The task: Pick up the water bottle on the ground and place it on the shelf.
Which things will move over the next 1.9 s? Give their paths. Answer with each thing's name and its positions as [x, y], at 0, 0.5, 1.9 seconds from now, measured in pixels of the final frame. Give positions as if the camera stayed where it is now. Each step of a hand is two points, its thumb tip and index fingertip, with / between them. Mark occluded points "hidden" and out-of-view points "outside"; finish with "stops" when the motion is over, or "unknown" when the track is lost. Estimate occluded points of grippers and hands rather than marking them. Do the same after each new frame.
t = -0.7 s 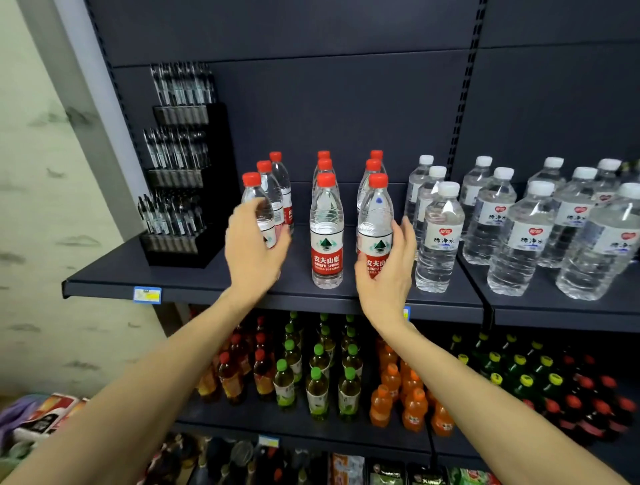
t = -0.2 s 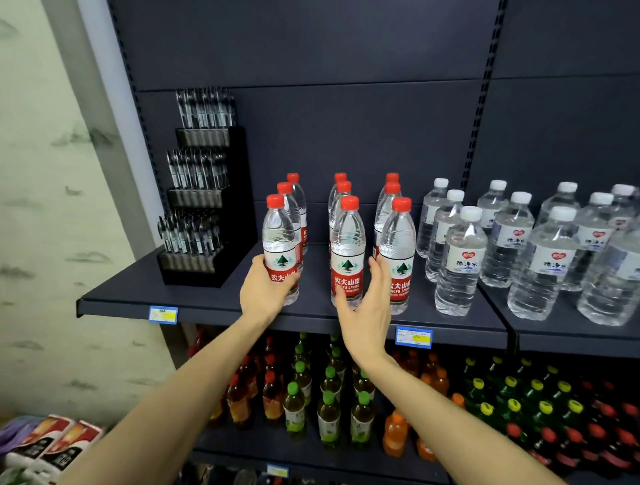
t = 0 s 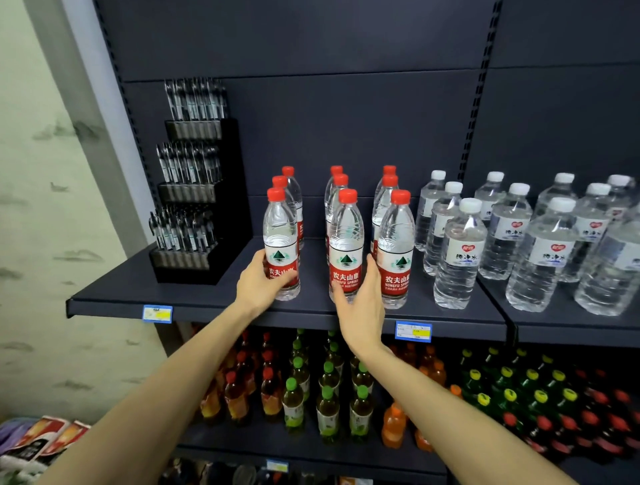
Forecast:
left hand: [295, 275]/[275, 256] [292, 255]/[265, 231] [562, 180]/[526, 158]
right hand: [335, 283]/[369, 257] [349, 295]/[367, 265] [610, 198]/[603, 188]

